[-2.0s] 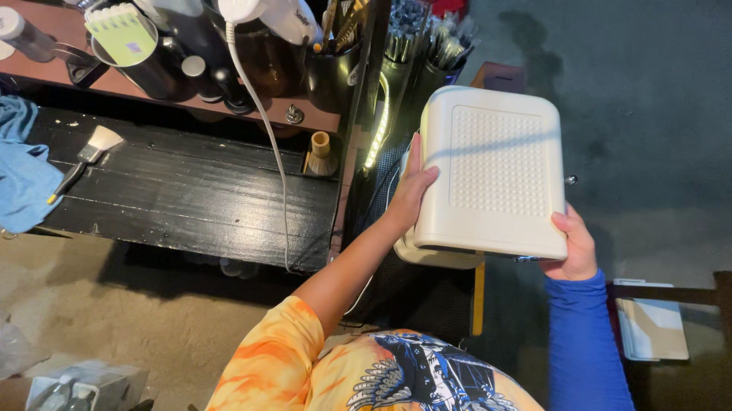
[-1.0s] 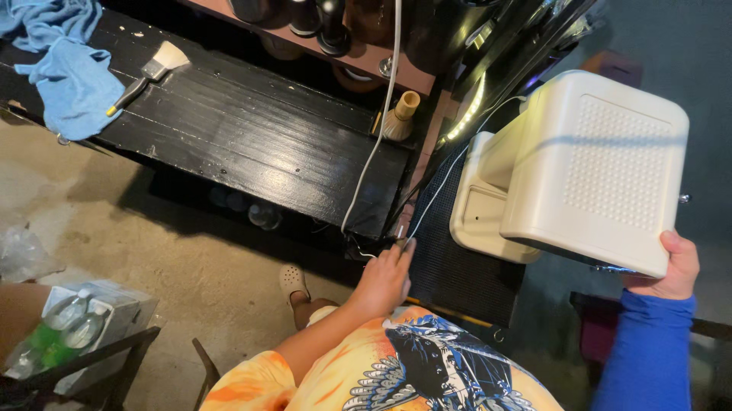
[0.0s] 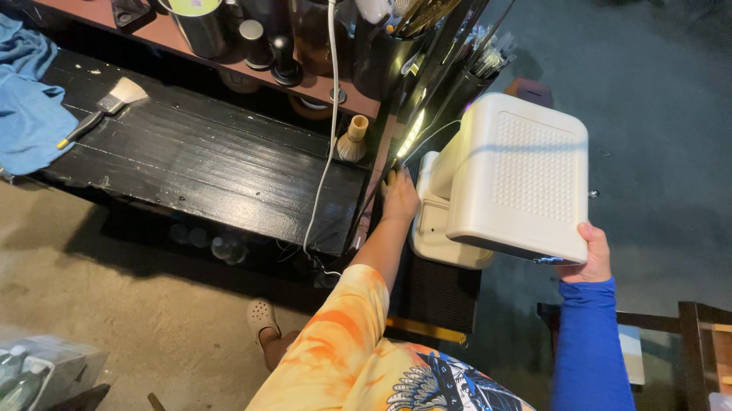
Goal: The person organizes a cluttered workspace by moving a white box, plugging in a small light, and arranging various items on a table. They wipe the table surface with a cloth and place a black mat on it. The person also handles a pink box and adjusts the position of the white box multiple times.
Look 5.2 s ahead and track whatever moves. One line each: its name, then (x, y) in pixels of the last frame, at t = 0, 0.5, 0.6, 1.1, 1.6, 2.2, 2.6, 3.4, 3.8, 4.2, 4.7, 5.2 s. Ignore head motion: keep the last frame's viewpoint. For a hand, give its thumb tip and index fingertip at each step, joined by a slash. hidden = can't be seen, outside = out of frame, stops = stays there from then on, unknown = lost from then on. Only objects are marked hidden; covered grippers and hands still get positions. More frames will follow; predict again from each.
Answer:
white box-shaped coffee machine: (515, 183) (517, 185) (515, 182) (508, 175) (508, 175) (508, 175) (508, 175) (508, 175) (508, 175) (499, 180) (512, 185) (500, 170)
thin white power cord: (403, 166) (398, 177) (394, 193) (378, 254) (375, 249) (364, 237) (364, 242) (363, 231) (421, 249) stops
left hand: (411, 184)/(407, 168) (415, 208)/(411, 185) (409, 237)/(410, 212) (330, 283)/(327, 271) (346, 272)/(340, 263) (333, 286)/(333, 259) (311, 287)/(304, 264) (336, 284)/(336, 277) (410, 217)/(409, 190) (451, 149)/(439, 124) (469, 147)/(457, 113) (454, 128)/(448, 97)
right hand: (583, 225)/(561, 204) (589, 224)/(562, 203) (590, 229)/(560, 208) (391, 275)/(390, 280) (367, 259)/(366, 261) (368, 245)/(369, 249) (359, 257)/(358, 258) (365, 242)/(374, 216) (450, 276)/(445, 274) (546, 277)/(536, 248) (568, 265)/(546, 225) (559, 242)/(555, 209)

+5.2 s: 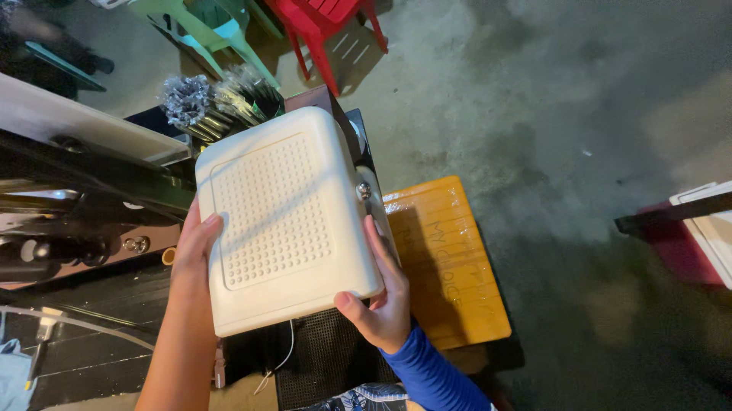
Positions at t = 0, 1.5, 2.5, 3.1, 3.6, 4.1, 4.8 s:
white box-shaped coffee machine: (288, 223) (378, 157) (352, 172) (344, 169) (319, 199) stops
thin white power cord: (292, 340) (292, 340) (292, 340) (292, 340) (292, 340) (292, 340) (260, 341)
left hand: (217, 221)/(215, 180) (310, 383)/(323, 366) (345, 371)/(354, 360) (347, 344)/(354, 338) (328, 382)/(322, 351) (316, 370)/(297, 345) (280, 361)/(277, 362)
right hand: (340, 295)/(372, 220) (410, 238)/(426, 231) (402, 246)/(417, 232) (409, 239)/(417, 227) (379, 308)/(384, 296) (333, 361)/(329, 328) (352, 289)/(348, 274)

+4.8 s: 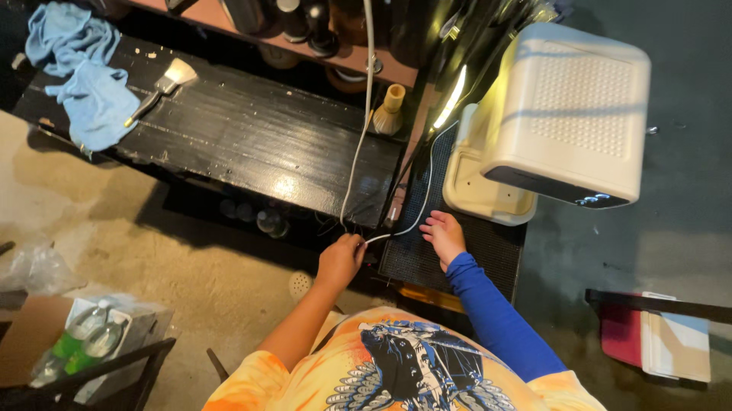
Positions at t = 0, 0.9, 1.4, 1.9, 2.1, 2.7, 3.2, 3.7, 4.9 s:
thin white power cord: (421, 215) (405, 213) (412, 205) (414, 201) (417, 200) (430, 204) (426, 194) (427, 189) (268, 167)
left hand: (364, 246)/(360, 245) (370, 246)/(366, 238) (413, 251)/(401, 214) (416, 249)/(405, 217) (416, 249)/(404, 219) (421, 245)/(422, 228) (420, 245)/(418, 226) (424, 247)/(416, 224) (235, 161)/(237, 161)
right hand: (435, 226)/(433, 213) (428, 224)/(425, 212) (427, 228)/(425, 216) (425, 226)/(421, 220) (425, 226)/(420, 221) (421, 211)/(417, 211) (419, 198)/(415, 199) (426, 192)/(418, 193) (393, 164)/(370, 188)

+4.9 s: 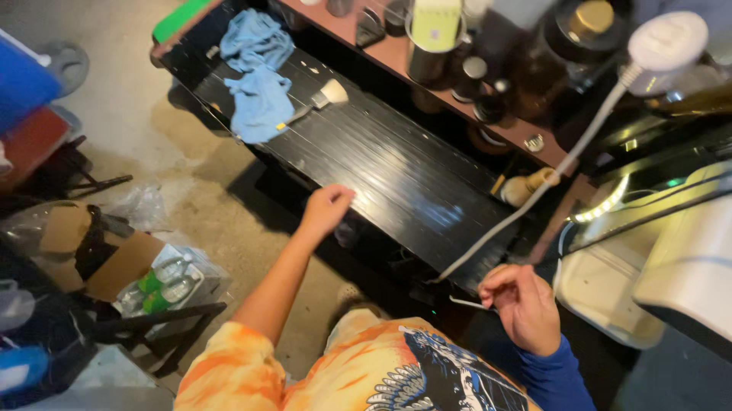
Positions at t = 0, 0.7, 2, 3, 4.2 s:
thin white power cord: (467, 303) (467, 303) (467, 303) (607, 344) (558, 303)
light blue cloth: (258, 104) (249, 75) (598, 407) (554, 367) (545, 360)
left hand: (350, 197)/(350, 196) (241, 77)/(239, 73) (526, 376)/(529, 341) (515, 370)/(515, 327) (525, 364)/(518, 323)
right hand: (526, 269)/(491, 283) (440, 238)/(413, 243) outside/(635, 405) (547, 343)/(541, 330) (524, 302)/(518, 305)

